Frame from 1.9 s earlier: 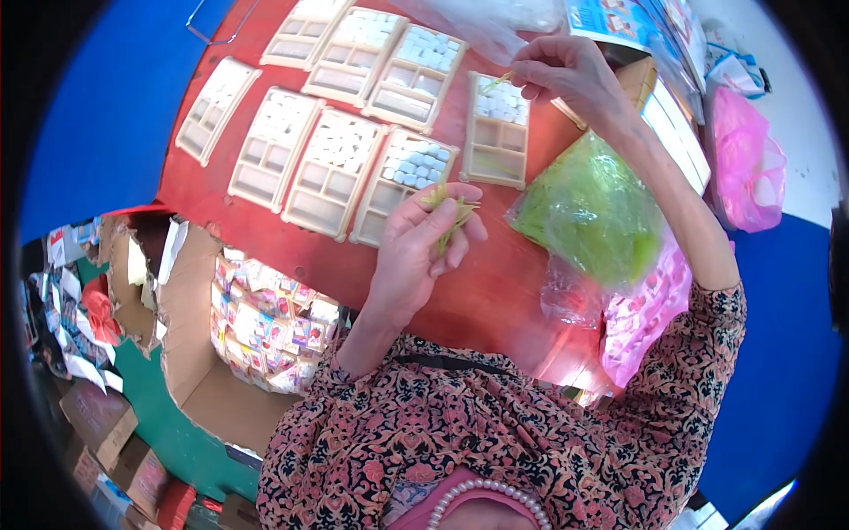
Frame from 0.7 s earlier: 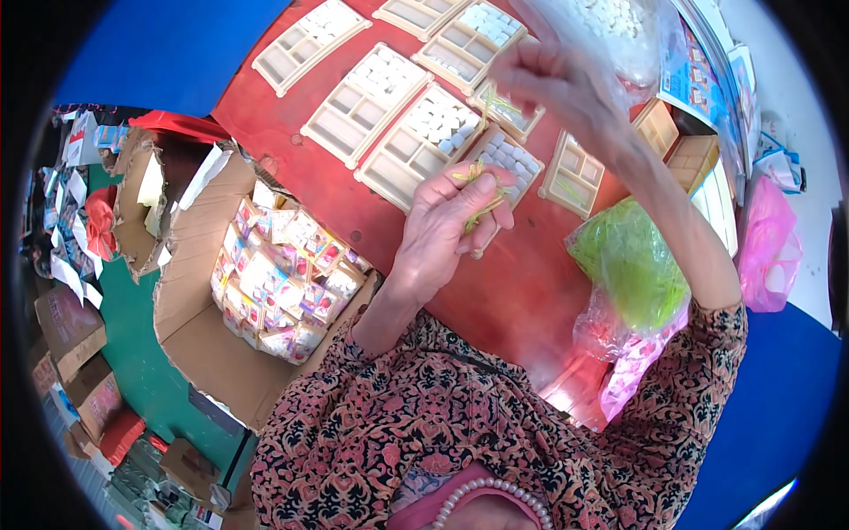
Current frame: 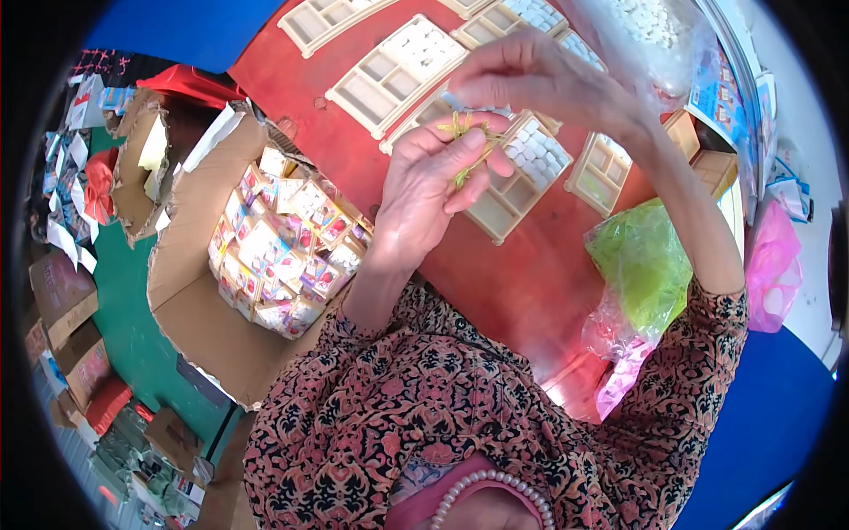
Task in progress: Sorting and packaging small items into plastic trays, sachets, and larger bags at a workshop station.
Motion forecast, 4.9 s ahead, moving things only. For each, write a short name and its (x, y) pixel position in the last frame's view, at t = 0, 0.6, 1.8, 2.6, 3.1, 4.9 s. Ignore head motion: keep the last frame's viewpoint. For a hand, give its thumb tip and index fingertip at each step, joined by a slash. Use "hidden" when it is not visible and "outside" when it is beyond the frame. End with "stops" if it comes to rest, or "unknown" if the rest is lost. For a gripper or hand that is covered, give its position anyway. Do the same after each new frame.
bunch of yellow-green plastic picks: (468, 148) (439, 181) (361, 196) (441, 213) (387, 209) (365, 135)
left hand: (478, 127)/(507, 126) (444, 150)/(473, 152) (358, 171)/(385, 159) (449, 184)/(466, 187) (383, 181)/(411, 160) (369, 118)/(374, 86)
right hand: (483, 95)/(482, 96) (456, 63)/(466, 70) (452, 150)/(444, 140) (445, 184)/(449, 167) (526, 240)/(522, 234) (376, 107)/(376, 113)

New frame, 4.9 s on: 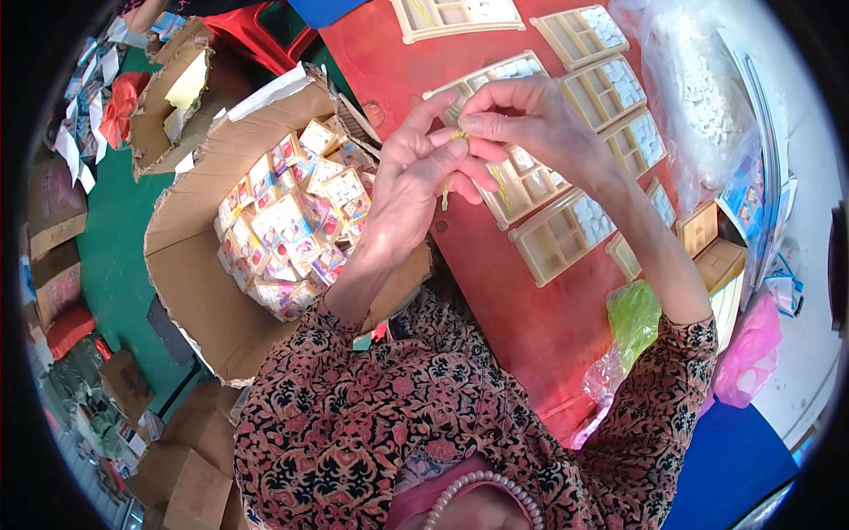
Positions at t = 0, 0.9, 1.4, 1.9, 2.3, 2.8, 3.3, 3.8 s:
bunch of yellow-green plastic picks: (451, 148) (472, 148) (513, 151) (539, 197) hidden hidden hidden hidden
yellow-green plastic pick: hidden hidden (527, 118) (622, 105) (588, 149) hidden hidden hidden
left hand: (468, 136)/(468, 103) (473, 127)/(497, 121) (517, 128)/(544, 138) (552, 152)/(574, 165) (538, 131)/(572, 151) (547, 161)/(580, 180) (638, 236)/(657, 265) (621, 257)/(630, 275)
right hand: (472, 126)/(465, 131) (585, 24)/(573, 15) (539, 122)/(532, 128) (641, 95)/(639, 103) (611, 127)/(610, 142) (564, 220)/(562, 207) (646, 312)/(645, 312) (685, 362)/(680, 360)

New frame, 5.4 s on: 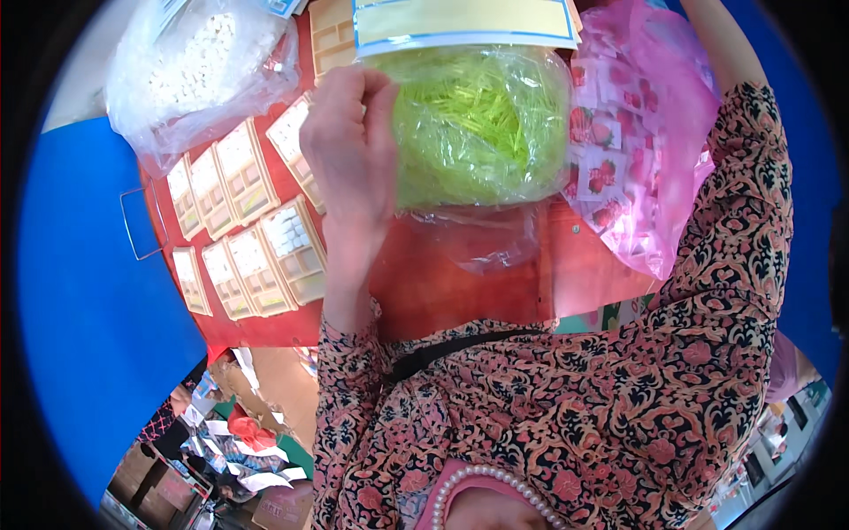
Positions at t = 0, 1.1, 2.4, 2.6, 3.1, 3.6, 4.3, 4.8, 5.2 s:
bunch of pink sachets: hidden hidden (390, 168) (363, 227) (354, 259) (362, 267) (385, 255) (391, 251) (403, 244)
pink sachet: hidden hidden hidden hidden hidden hidden (306, 180) (315, 177) (305, 261)
left hand: (380, 93)/(374, 94) (387, 174)/(378, 171) (295, 187)/(374, 150) (288, 221)/(351, 191) (313, 238)/(335, 228) (334, 237)/(365, 214) (348, 238)/(384, 221) (353, 233)/(390, 217) (362, 229)/(392, 212)

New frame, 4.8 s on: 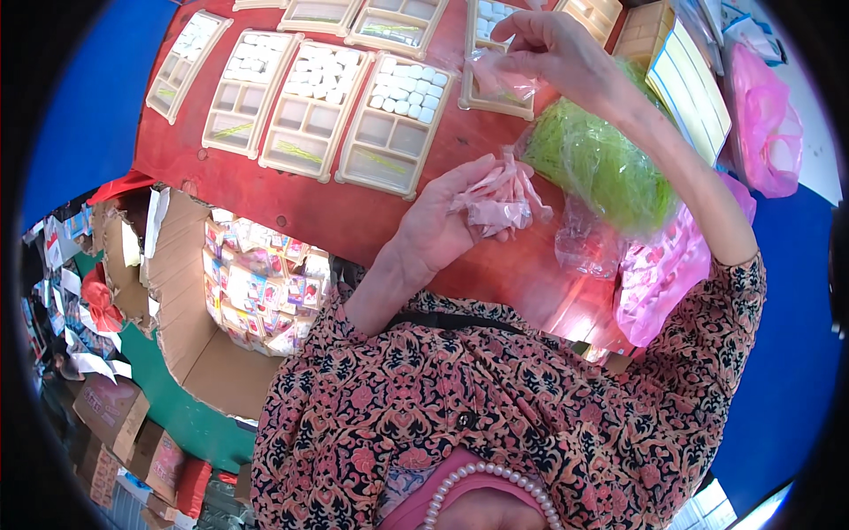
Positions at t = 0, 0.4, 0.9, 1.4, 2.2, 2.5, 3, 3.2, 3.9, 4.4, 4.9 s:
bunch of pink sachets: (501, 199) (510, 201) (507, 204) (504, 199) (500, 184) (481, 171) (482, 183) (487, 190) (345, 118) (313, 137) (299, 134)
pink sachet: (501, 79) (422, 138) (378, 169) stops
pink sachet: hidden hidden (485, 75) (517, 79) (493, 83) stops
pink sachet: hidden hidden hidden hidden hidden (479, 131) (488, 46) outside (373, 20) stops
pink sachet: hidden hidden hidden hidden hidden hidden hidden hidden (381, 83) (315, 1) (284, 10)
left hand: (478, 153)/(525, 170) (481, 157)/(524, 168) (481, 157)/(528, 174) (481, 155)/(523, 171) (471, 143)/(509, 152) (446, 130)/(488, 134) (472, 140)/(509, 155) (473, 147)/(509, 159) (316, 97)/(347, 82) (281, 115)/(306, 91) (269, 114)/(295, 89)
right hand: (502, 55)/(504, 54) (421, 115)/(430, 117) (500, 47)/(514, 39) (502, 72)/(518, 73) (495, 140)/(493, 138) (478, 114)/(462, 108) (490, 18)/(482, 19) outside (402, 84)/(395, 81) outside outside

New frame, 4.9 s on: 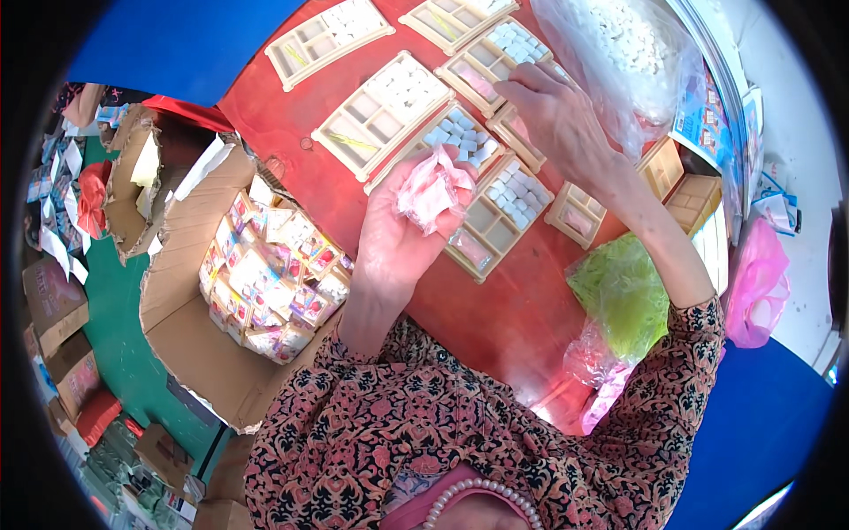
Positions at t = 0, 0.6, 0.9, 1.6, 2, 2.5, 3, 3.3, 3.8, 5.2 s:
bunch of pink sachets: (432, 188) (418, 169) (417, 171) (422, 190) (414, 190) (374, 194) (355, 176) (367, 167) (375, 172) (314, 150)
pink sachet: hidden hidden hidden hidden (446, 177) (399, 156) (433, 12) (440, 19) stops
pink sachet: hidden hidden hidden hidden hidden hidden hidden hidden (349, 136) (299, 73)
left hand: (414, 155)/(448, 151) (393, 141)/(428, 130) (390, 143)/(417, 132) (409, 153)/(426, 147) (406, 155)/(413, 147) (359, 162)/(368, 151) (345, 164)/(354, 146) (352, 151)/(364, 138) (358, 149)/(367, 127) (293, 129)/(313, 114)
right hand: (525, 106)/(505, 87) (456, 136)/(447, 126) (444, 147)/(442, 136) (448, 153)/(446, 168) (458, 175)/(471, 181) (428, 151)/(447, 167) (459, 15)/(470, 20) (467, 8)/(477, 9) (340, 119)/(344, 122) (304, 103)/(308, 112)

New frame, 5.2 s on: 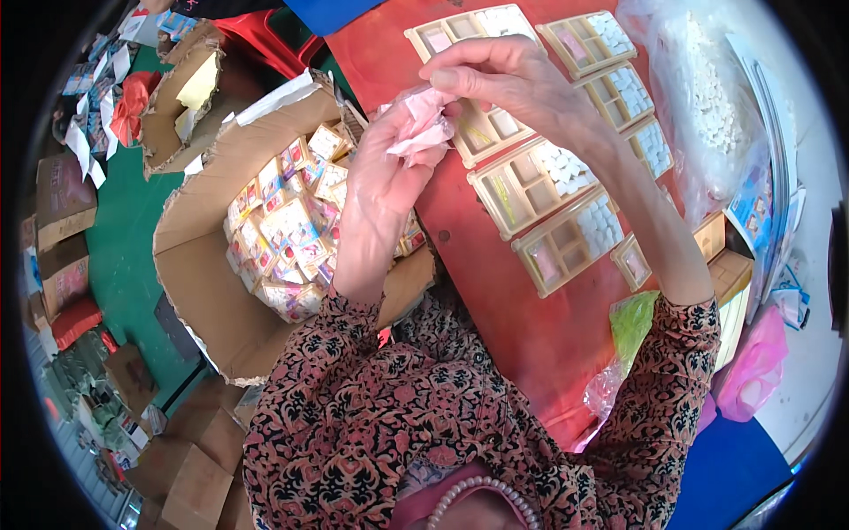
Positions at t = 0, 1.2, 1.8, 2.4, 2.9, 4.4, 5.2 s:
bunch of pink sachets: (422, 123) (457, 164) (441, 184) (450, 192) (455, 196) (555, 309) (664, 306)
pink sachet: (431, 99) hidden (475, 123) (475, 123) (475, 123) (475, 123) hidden
pink sachet: hidden (489, 151) (503, 195) (494, 199) (501, 204) (501, 204) hidden
left hand: (406, 94)/(432, 87) (440, 135)/(471, 136) (436, 149)/(459, 153) (444, 150)/(466, 158) (446, 152)/(469, 158) (570, 280)/(580, 288) (681, 298)/(680, 293)
right hand: (439, 75)/(432, 84) (512, 138)/(497, 135) (530, 194)/(526, 192) (509, 204)/(509, 204) (509, 196)/(511, 182) (588, 289)/(592, 284) (654, 348)/(653, 347)

